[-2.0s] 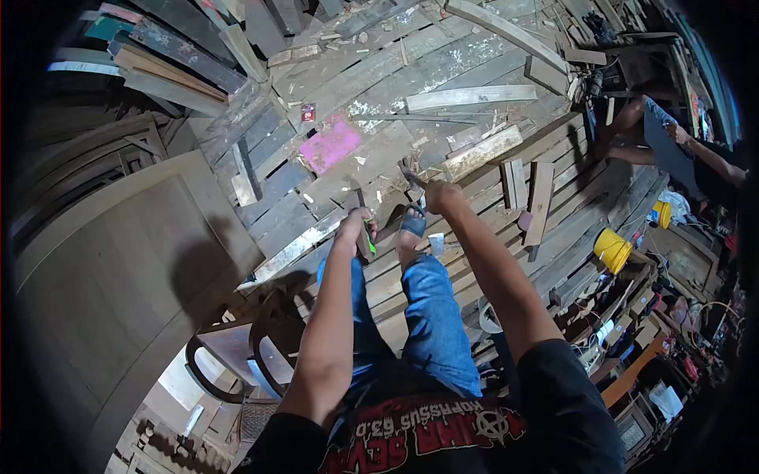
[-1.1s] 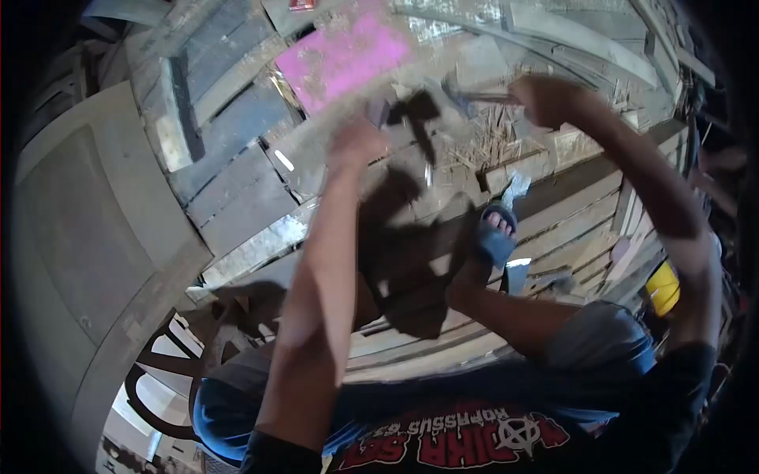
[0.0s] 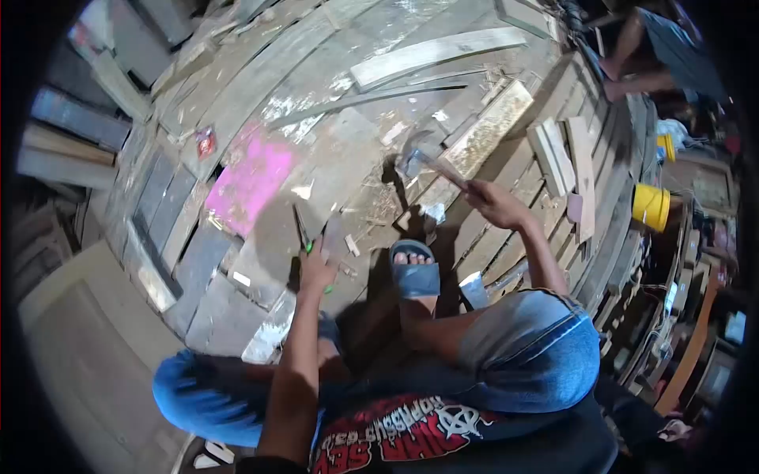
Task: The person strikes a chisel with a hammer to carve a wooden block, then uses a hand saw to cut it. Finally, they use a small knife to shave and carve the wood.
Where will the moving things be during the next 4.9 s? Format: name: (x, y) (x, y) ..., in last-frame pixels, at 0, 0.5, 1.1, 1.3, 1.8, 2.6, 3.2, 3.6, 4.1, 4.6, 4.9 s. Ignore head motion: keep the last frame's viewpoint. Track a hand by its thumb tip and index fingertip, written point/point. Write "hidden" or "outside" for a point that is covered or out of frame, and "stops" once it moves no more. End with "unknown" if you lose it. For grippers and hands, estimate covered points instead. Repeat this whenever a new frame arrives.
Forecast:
claw hammer: (441, 169) (453, 188) (479, 242) (492, 244) stops
green-handled chisel: (306, 241) (328, 250) stops
dark narrow wood stick: (331, 235) (332, 240) (339, 243) (344, 245) (360, 248) stops
left hand: (333, 258)/(318, 235) (337, 258)/(325, 245) (343, 257)/(333, 252) (346, 254)/(330, 236) (335, 395)/(336, 390) (294, 448)/(296, 437) (288, 457)/(291, 444) (281, 452)/(287, 439) (380, 456)/(388, 452) (358, 452)/(360, 441) (374, 426)/(380, 415)
right hand: (468, 198)/(470, 192) (470, 215)/(473, 202) (477, 280)/(487, 264) (488, 277)/(497, 266) (484, 280)/(490, 269) (339, 391)/(335, 369) (335, 453)/(331, 437) (366, 473)/(372, 451) outside/(431, 468) (459, 451)/(444, 445) outside

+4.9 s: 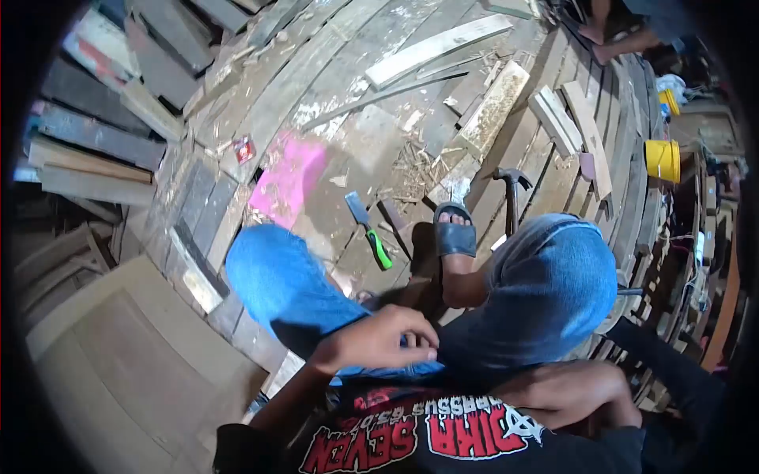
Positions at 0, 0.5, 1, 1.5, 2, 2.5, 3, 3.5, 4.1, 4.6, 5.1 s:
claw hammer: (511, 199) (511, 199) (511, 199) (511, 199) (512, 199) (479, 182) (477, 171) (524, 214) stops
left hand: (428, 355)/(433, 345) (390, 174)/(384, 177) (348, 197)/(345, 201) (333, 221)/(326, 230) (389, 196)/(378, 181) (447, 192)/(440, 186) (413, 173)/(413, 173) (435, 194)/(435, 186) (418, 202)/(416, 182) (407, 215)/(396, 189) (391, 230)/(380, 197)
right hand: (517, 422)/(486, 412) (547, 139)/(537, 119) (508, 139)/(508, 130) (498, 146)/(504, 145) (510, 205)/(524, 207) (492, 194)/(499, 189) (495, 190)/(503, 181) (523, 211)/(529, 219) (520, 217)/(530, 222) (489, 152)/(491, 137) (470, 163)/(465, 157)

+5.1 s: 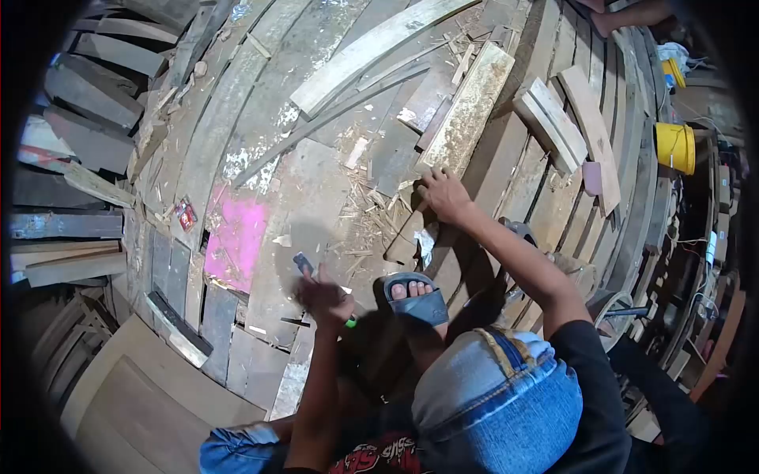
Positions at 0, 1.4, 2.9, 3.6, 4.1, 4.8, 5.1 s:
dark narrow wood stick: (350, 286) (350, 286) (350, 286) (325, 282) (328, 248) (374, 206) (383, 214)
small pale wooden block: (407, 236) (300, 224) (293, 227) (289, 225) (273, 232) (292, 246) (304, 243)
left hand: (346, 293)/(327, 260) (306, 243)/(288, 238) (292, 233)/(281, 221) (288, 234)/(275, 226) (260, 253)/(259, 263) (296, 264)/(277, 262) (316, 262)/(291, 247)
right hand: (436, 201)/(429, 193) (365, 258)/(358, 235) (352, 260)/(350, 240) (338, 297)/(314, 280) (331, 266)/(331, 237) (382, 240)/(388, 215) (408, 251)/(415, 228)

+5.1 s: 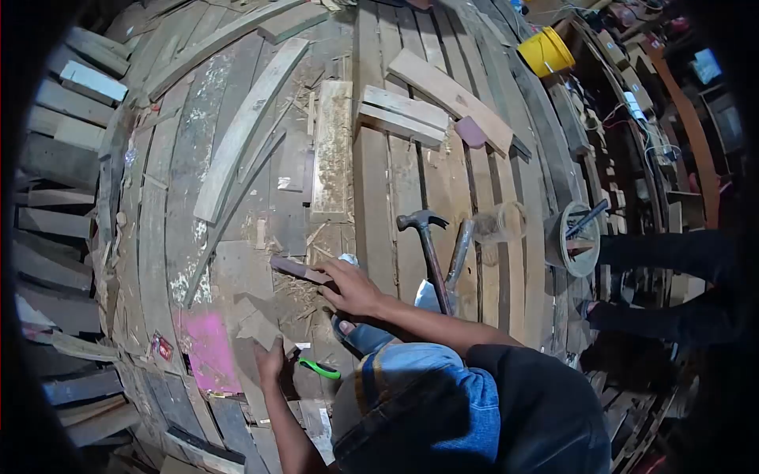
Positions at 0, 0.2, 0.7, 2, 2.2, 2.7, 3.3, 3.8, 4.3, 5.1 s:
small pale wooden block: (262, 328) (264, 330) (285, 343) (284, 326) (282, 325) (263, 340) (258, 340) (255, 340) (257, 325) (256, 327)
wide pinkish wooden plank: (454, 98) (454, 98) (454, 98) (454, 98) (454, 98) (454, 98) (454, 98) (454, 98) (445, 94) (443, 73)
left hand: (276, 338)/(252, 336) (282, 348)/(257, 339) (292, 358)/(276, 352) (298, 338)/(282, 344) (295, 338)/(280, 348) (273, 353)/(239, 352) (259, 353)/(239, 353) (255, 352)/(243, 357) (258, 343)/(239, 339) (258, 342)/(241, 341)
right hand: (324, 289)/(319, 267) (337, 301)/(330, 284) (325, 310)/(318, 296) (329, 312)/(321, 298) (329, 310)/(320, 298) (309, 319)/(305, 308) (370, 214)/(367, 206) (443, 101)/(458, 94) (446, 114)/(466, 88) (439, 105)/(459, 80)

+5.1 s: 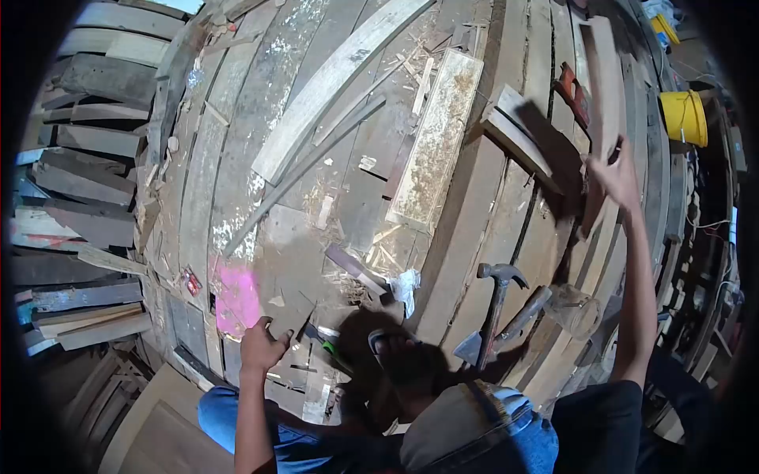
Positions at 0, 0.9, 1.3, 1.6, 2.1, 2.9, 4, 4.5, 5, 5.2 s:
small pale wooden block: (291, 318) (293, 310) (297, 307) (305, 302) (291, 306) (291, 325) hidden (285, 334) (296, 325) (295, 324)
wide pinkish wooden plank: (602, 118) (513, 226) (505, 223) stops
hand saw with red handle: (576, 101) (576, 101) (576, 101) (576, 101) (591, 122) (261, 290) (273, 428) (422, 327) (418, 315) (393, 280)
left hand: (288, 336)/(271, 325) (267, 314)/(255, 301) (283, 313)/(277, 312) (308, 301)/(302, 298) (303, 303)/(296, 304) (303, 346)/(291, 331) (303, 341)/(289, 334) (296, 364)/(280, 345) (295, 354)/(278, 333) (316, 356)/(282, 336)
right hand: (585, 160)/(614, 135) (521, 259)/(545, 205) (545, 94)/(555, 92) (549, 79)/(561, 82) (551, 84)/(556, 78) (259, 362)/(245, 297) (375, 410)/(415, 326) (537, 334)/(526, 324) (509, 351)/(503, 358) (450, 338)/(457, 333)

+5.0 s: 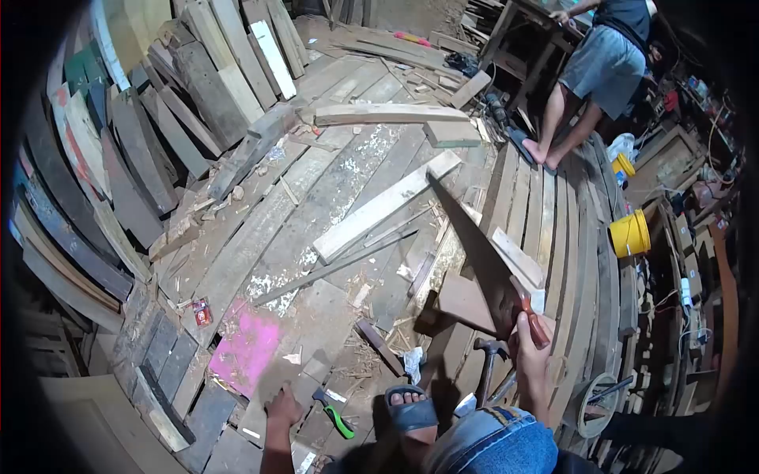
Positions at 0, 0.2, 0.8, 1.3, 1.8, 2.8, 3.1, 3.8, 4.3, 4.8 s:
small pale wooden block: (308, 382) (309, 379) (302, 379) (304, 373) (292, 387) (279, 377) (281, 367) stops
hand saw with red handle: (492, 267) (472, 274) (366, 331) (342, 359) (338, 373) (340, 383) (337, 387) (326, 390) (320, 388) (351, 392)
left hand: (300, 408)/(285, 386) (322, 413)/(291, 388) (311, 406)/(281, 385) (315, 395)/(294, 388) (299, 395)/(283, 386) (284, 390)/(272, 382) (285, 390)/(274, 381) (284, 394)/(270, 379) stops
right hand: (520, 316)/(517, 327) (483, 332)/(484, 335) (398, 375)/(403, 376) (392, 392)/(398, 395) (393, 403)/(391, 400) (392, 414)/(401, 407) (393, 416)/(398, 408) (375, 417)/(378, 410) (365, 412)/(375, 407) (403, 422)/(414, 416)

